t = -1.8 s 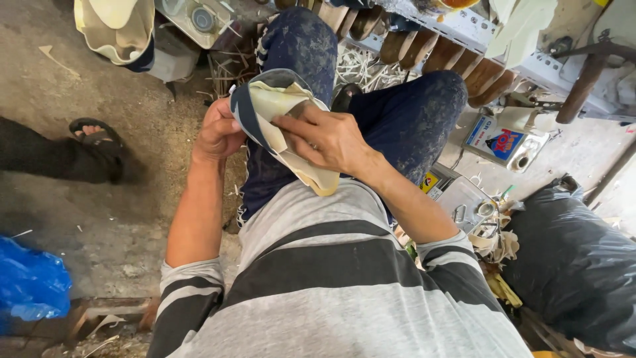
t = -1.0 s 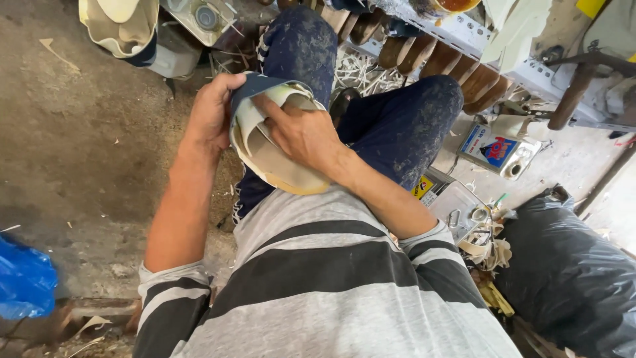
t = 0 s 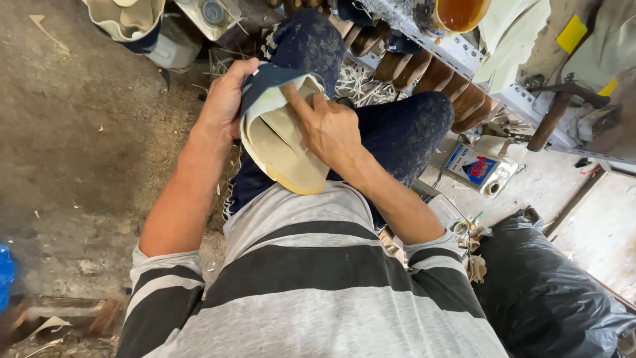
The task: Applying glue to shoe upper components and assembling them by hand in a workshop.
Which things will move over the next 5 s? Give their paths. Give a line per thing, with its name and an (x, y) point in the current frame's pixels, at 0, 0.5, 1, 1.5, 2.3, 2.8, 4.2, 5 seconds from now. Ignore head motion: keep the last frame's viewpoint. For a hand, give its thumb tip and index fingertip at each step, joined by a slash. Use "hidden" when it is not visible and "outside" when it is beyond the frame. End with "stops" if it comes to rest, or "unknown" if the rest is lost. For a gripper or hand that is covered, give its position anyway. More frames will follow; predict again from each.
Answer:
left hand: (258, 64)/(264, 70) (264, 63)/(268, 70) (266, 55)/(268, 64) (274, 57)/(279, 65) (276, 61)/(286, 69) (272, 59)/(281, 69) stops
right hand: (297, 111)/(287, 87) (297, 117)/(277, 100) (427, 46)/(463, 5) (448, 43)/(489, 3) (290, 129)/(283, 99) (286, 133)/(270, 103) (283, 137)/(264, 111) (310, 129)/(294, 107)

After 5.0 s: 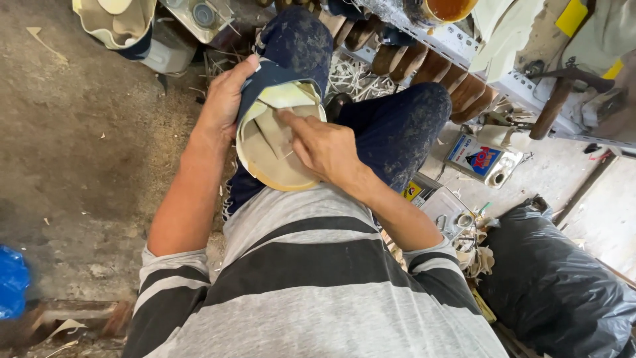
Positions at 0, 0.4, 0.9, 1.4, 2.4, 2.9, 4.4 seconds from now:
navy and white shoe upper with beige lining: (280, 124) (279, 124) (287, 119) (301, 98) (302, 119) (314, 120) (300, 73)
left hand: (257, 60)/(269, 69) (255, 59)/(264, 67) (233, 40)/(264, 50) (292, 167)/(291, 143) (291, 164)/(291, 144) (300, 176)/(306, 151) (293, 78)/(297, 58)
right hand: (301, 128)/(283, 107) (305, 120)/(295, 89) (326, 114)/(365, 68) (341, 113)/(389, 77) (317, 152)/(342, 109) (336, 139)/(391, 96) (422, 26)/outside

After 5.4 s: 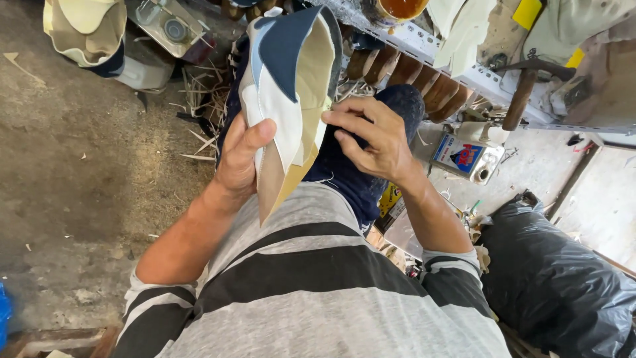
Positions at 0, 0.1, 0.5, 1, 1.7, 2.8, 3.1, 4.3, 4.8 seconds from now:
navy and white shoe upper with beige lining: (289, 104) (290, 101) (275, 112) (262, 93) (257, 67) (256, 80) (246, 75) (241, 56) (287, 74)
left hand: (276, 125)/(284, 96) (275, 120)/(285, 93) (248, 118)/(280, 94) (242, 77)/(268, 64) (223, 54)/(264, 39) (218, 84)/(257, 50) (247, 97)/(241, 55) (248, 74)/(242, 53) (283, 75)/(289, 62)
right hand: (336, 132)/(324, 116) (334, 138)/(322, 117) (325, 145)/(317, 127) (352, 116)/(348, 96) (394, 60)/(406, 36) (302, 169)/(311, 138) (313, 136)/(329, 97) (393, 17)/outside (339, 147)/(327, 127)

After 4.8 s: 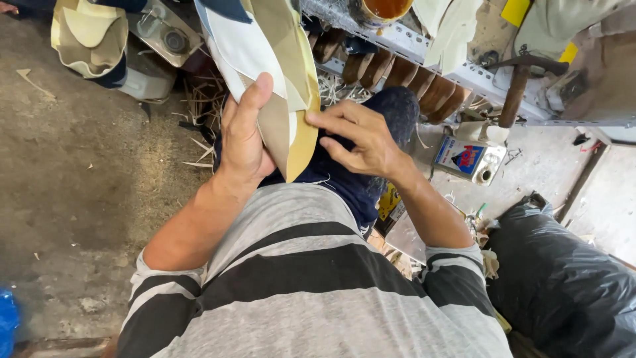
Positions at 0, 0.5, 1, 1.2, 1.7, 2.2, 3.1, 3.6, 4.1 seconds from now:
navy and white shoe upper with beige lining: (266, 72) (229, 69) (206, 32) (191, 21) (188, 56) (131, 125) (304, 138) (291, 133) (266, 105)
left hand: (260, 72)/(269, 60) (221, 75)/(263, 44) (212, 55)/(214, 31) (201, 48)/(207, 20) (199, 92)/(250, 31) (179, 185)/(205, 80) (257, 182)/(275, 121) (276, 142)/(283, 125) (260, 116)/(259, 110)
right hand: (323, 143)/(310, 123) (311, 170)/(298, 157) (358, 22)/outside (375, 15)/outside (306, 179)/(302, 146) (286, 213)/(288, 172) (327, 118)/(379, 66) (309, 139)/(322, 87) (364, 29)/outside

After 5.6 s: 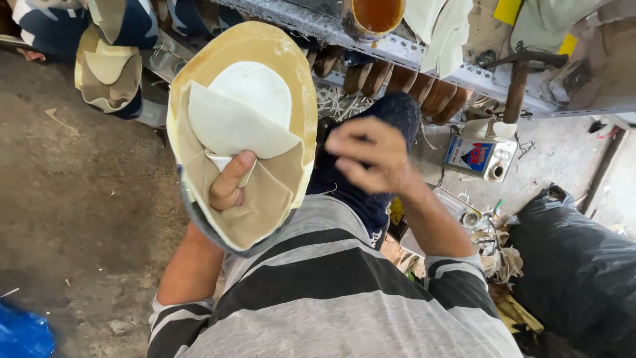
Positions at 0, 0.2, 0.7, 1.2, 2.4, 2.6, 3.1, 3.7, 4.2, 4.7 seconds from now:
navy and white shoe upper with beige lining: (243, 137) (245, 119) (240, 106) (259, 132) (261, 133) (253, 133) (243, 126) (244, 122) (244, 116) (238, 111)
left hand: (246, 159)/(239, 111) (247, 135)/(222, 93) (245, 124)/(229, 88) (285, 152)/(271, 108) (280, 133)/(270, 120) (265, 146)/(263, 134) (244, 123)/(242, 119) (234, 115)/(240, 95) (233, 111)/(245, 92) (234, 105)/(251, 93)
right hand: (341, 153)/(333, 136) (369, 48)/outside (388, 59)/(394, 43) (340, 188)/(331, 167) (325, 132)/(325, 83) (282, 138)/(273, 89) (285, 125)/(287, 74) (357, 33)/outside (337, 91)/(339, 62) (272, 112)/(264, 73)

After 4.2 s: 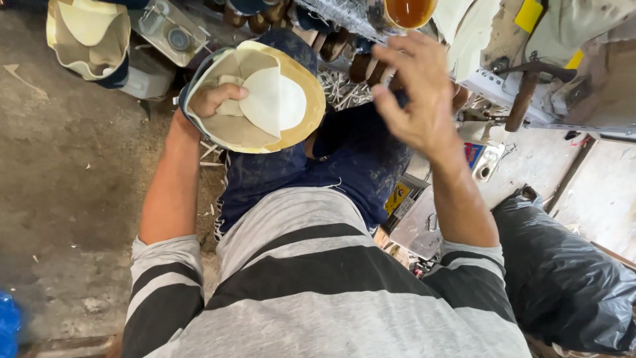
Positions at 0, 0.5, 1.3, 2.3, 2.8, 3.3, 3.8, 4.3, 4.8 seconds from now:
navy and white shoe upper with beige lining: (252, 97) (246, 91) (247, 107) (246, 98) (230, 80) (229, 87) (232, 99) (241, 94) (253, 101)
left hand: (243, 92)/(255, 71) (244, 85)/(260, 72) (236, 96)/(245, 74) (237, 91)/(245, 70) (230, 71)/(242, 58) (225, 79)/(235, 64) (223, 92)/(225, 74) (227, 97)/(223, 64) (236, 105)/(229, 80)
right hand: (372, 90)/(374, 57) (286, 98)/(281, 53) (281, 166)/(271, 128) (408, 67)/(416, 48) (295, 112)/(276, 79) (301, 140)/(285, 109) (288, 142)/(280, 105) (381, 50)/(414, 7) (405, 35)/outside

